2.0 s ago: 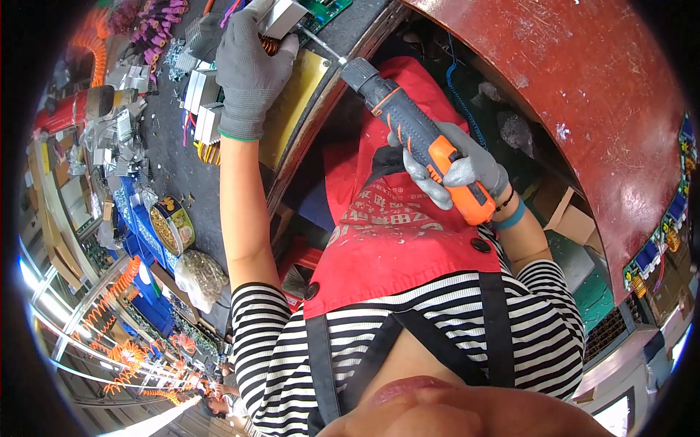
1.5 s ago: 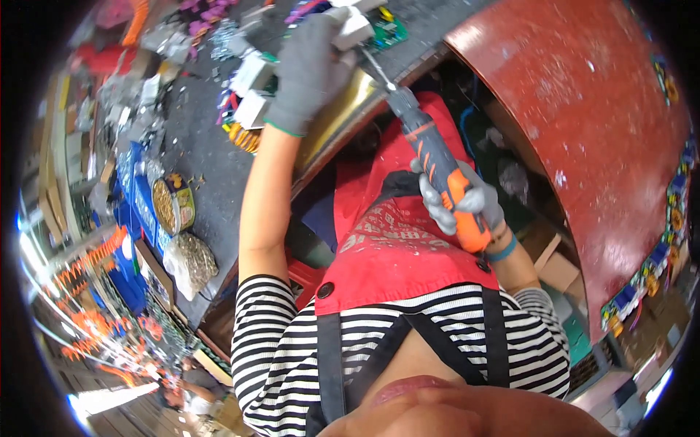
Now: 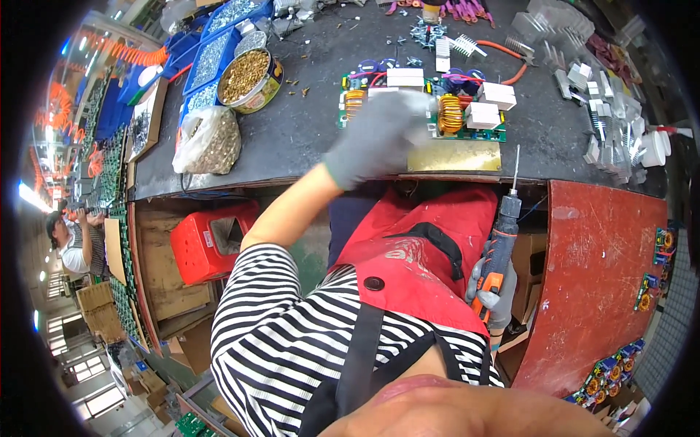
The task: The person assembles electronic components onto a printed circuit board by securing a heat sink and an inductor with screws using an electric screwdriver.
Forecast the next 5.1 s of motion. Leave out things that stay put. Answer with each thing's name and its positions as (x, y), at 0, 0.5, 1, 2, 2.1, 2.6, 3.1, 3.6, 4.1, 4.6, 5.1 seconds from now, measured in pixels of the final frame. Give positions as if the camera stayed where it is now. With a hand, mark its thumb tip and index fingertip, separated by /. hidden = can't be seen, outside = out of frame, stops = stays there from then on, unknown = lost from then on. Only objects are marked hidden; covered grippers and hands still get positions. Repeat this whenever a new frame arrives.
grey and orange electric screwdriver: (499, 253) (477, 242) (445, 251) (450, 227) (449, 236) (469, 244) (478, 245) (491, 243) (516, 248) (493, 259) (493, 256)
small brass screw: hidden hidden (399, 139) hidden hidden (477, 120) (495, 129) (529, 135) (579, 183) (578, 199) hidden
left hand: (412, 120)/(416, 91) (292, 96)/(292, 91) (390, 129)/(403, 124) (387, 119)/(395, 114) (392, 123)/(404, 122) (422, 109)/(424, 88) (383, 26)/(371, 28) (524, 70)/(522, 57) (536, 74)/(535, 64) (523, 75)/(517, 58) (518, 128)/(518, 110)
right hand: (482, 293)/(490, 247) (462, 287)/(467, 241) (444, 301)/(446, 247) (442, 272)/(447, 234) (446, 267)/(446, 238) (458, 271)/(462, 244) (462, 266)/(478, 240) (477, 256)/(491, 236) (500, 264)/(510, 246) (468, 273)/(489, 252) (471, 270)/(487, 252)

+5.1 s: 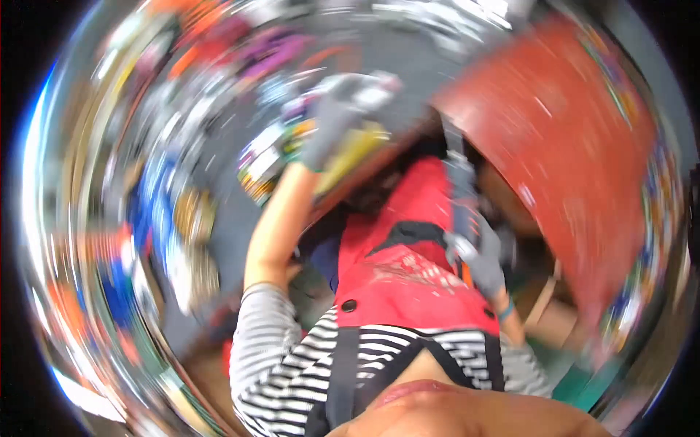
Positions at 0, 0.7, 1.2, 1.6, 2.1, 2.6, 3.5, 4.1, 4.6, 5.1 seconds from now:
grey and orange electric screwdriver: (464, 213) (401, 179) (472, 196) (448, 190) (435, 203) (415, 221) (406, 227) (405, 228) (392, 235) (384, 236)
finned aluminium heat sink: (374, 92) (305, 207) (342, 203) (301, 167) (283, 158) (302, 153) (304, 155) (307, 150) stops
small brass screw: hidden hidden hidden (420, 68) (384, 88) (349, 114) hidden hidden (319, 151) (320, 161)
left hand: (388, 99)/(383, 86) (305, 214)/(307, 201) (334, 207)/(335, 193) (300, 179)/(277, 158) (287, 163)/(268, 142) (309, 158)/(299, 140) (313, 154)/(301, 140) (316, 158)/(309, 139) stops
right hand: (451, 240)/(459, 214) (393, 187)/(382, 159) (469, 178)/(462, 180) (443, 209)/(442, 191) (430, 230)/(430, 203) (414, 249)/(413, 213) (406, 260)/(406, 221) (407, 261)/(407, 220) (399, 279)/(392, 235) (386, 279)/(382, 237)

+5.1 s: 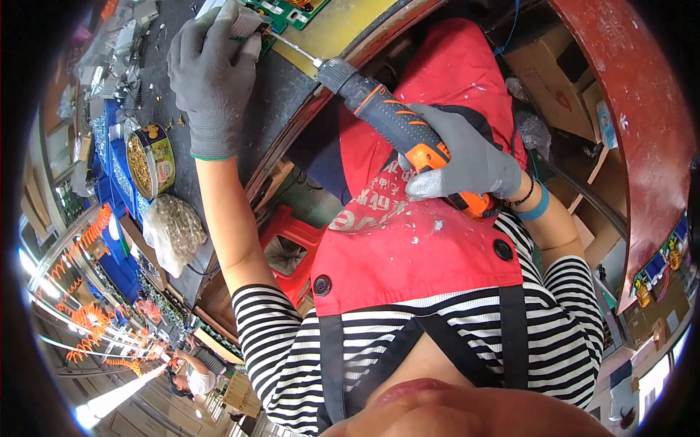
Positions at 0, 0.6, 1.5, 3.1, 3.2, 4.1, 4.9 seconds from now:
grey and orange electric screwdriver: (398, 125) (390, 128) (380, 135) (390, 122) (392, 122) (435, 135) (484, 148)
finned aluminium heat sink: (246, 22) (247, 23) (245, 25) (252, 17) (241, 24) (230, 27) (230, 27)
left hand: (257, 31)/outside (254, 32)/(244, 0) (254, 35)/(239, 8) (256, 31)/outside (258, 37)/(207, 8) (170, 135)/(163, 133) (273, 47)/(294, 35)
right hand: (411, 195)/(393, 126) (401, 198)/(386, 135) (394, 202)/(378, 156) (419, 186)/(374, 137) (420, 185)/(387, 144) (464, 191)/(424, 129) (511, 211)/(468, 129)

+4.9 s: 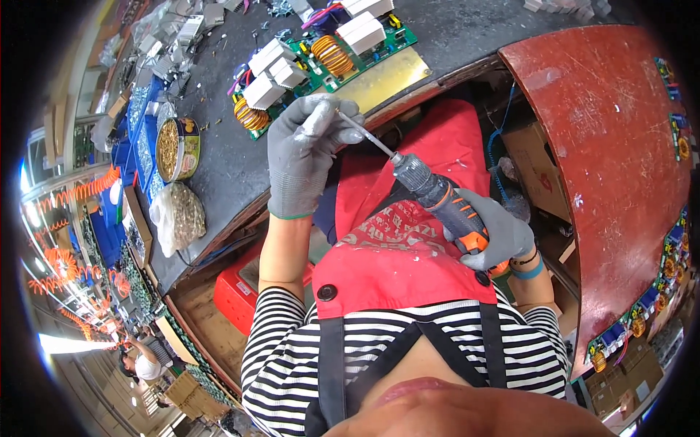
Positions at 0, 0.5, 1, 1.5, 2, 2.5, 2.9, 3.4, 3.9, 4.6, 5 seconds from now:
grey and orange electric screwdriver: (452, 213) (466, 186) (532, 180) (514, 177) (506, 177) (501, 176) (499, 177) (483, 164) (460, 157) (458, 149) (458, 149)
finned aluminium heat sink: hidden hidden outside (483, 33) (402, 3) (400, 23) (397, 30) (396, 24) stops
small brass screw: (336, 109) (476, 68) (568, 61) (537, 43) (523, 40) (515, 39) (509, 40) (468, 28) (408, 37) (403, 39) (402, 38)
left hand: (317, 105)/(333, 99) (419, 32)/(421, 29) (526, 7)/outside (453, 28)/(454, 12) (389, 11)/outside (398, 29)/(398, 9) (395, 28)/(396, 8) (391, 36)/(390, 7) (386, 34)/(395, 2) (384, 37)/(392, 8) (385, 37)/(394, 9)
right hand: (465, 265)/(443, 196) (457, 247)/(462, 178) (498, 219)/(526, 172) (486, 218)/(507, 170) (478, 220)/(499, 170) (476, 220)/(496, 168) (473, 220)/(493, 167) (467, 210)/(481, 158) (459, 208)/(453, 162) stops

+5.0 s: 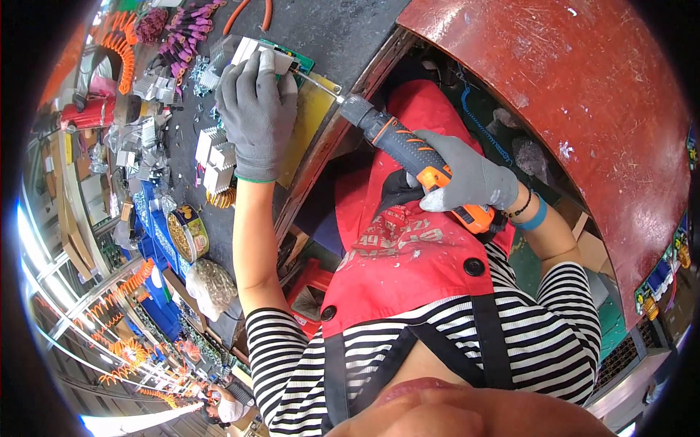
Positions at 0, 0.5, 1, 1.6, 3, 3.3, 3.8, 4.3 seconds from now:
grey and orange electric screwdriver: (406, 147) (407, 148) (407, 146) (404, 146) (437, 158) (419, 116) outside outside
finned aluminium heat sink: (281, 62) (280, 63) (280, 63) (280, 65) (251, 76) stops
left hand: (285, 75)/(271, 50) (284, 75)/(269, 51) (283, 75)/(269, 51) (281, 76)/(268, 54) (255, 164)/(198, 162) (227, 222)/(207, 223) (172, 280)/(168, 281) (193, 254)/(189, 251)
right hand: (423, 209)/(406, 158) (424, 207)/(409, 162) (430, 205)/(407, 165) (428, 201)/(403, 164) (452, 212)/(425, 165) (424, 171)/(406, 109) outside (305, 33)/outside

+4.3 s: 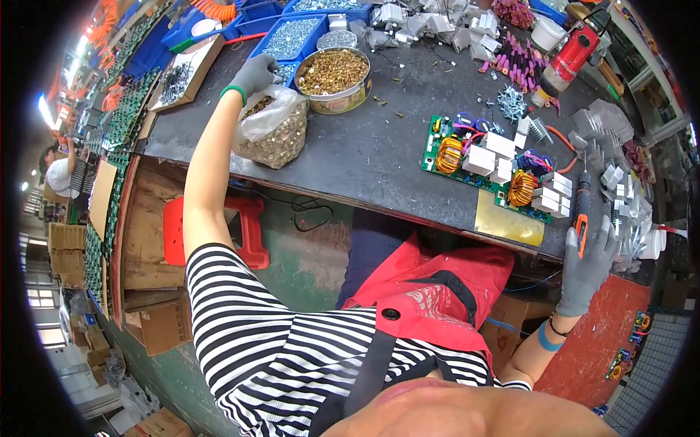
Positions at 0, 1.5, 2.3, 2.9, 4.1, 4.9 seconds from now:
green circuit board with copper coil: (468, 155) (450, 149) (453, 151) stops
left hand: (275, 78)/(276, 71) (409, 160)/(412, 148) (411, 160)/(414, 149) (483, 204)/(487, 198) (489, 200)/(492, 182) (489, 208)/(491, 194)
right hand: (577, 232)/(607, 215) (437, 166)/(436, 151) (440, 176)/(432, 146) (510, 203)/(509, 170) (513, 211)/(510, 181) (510, 205)/(515, 181)

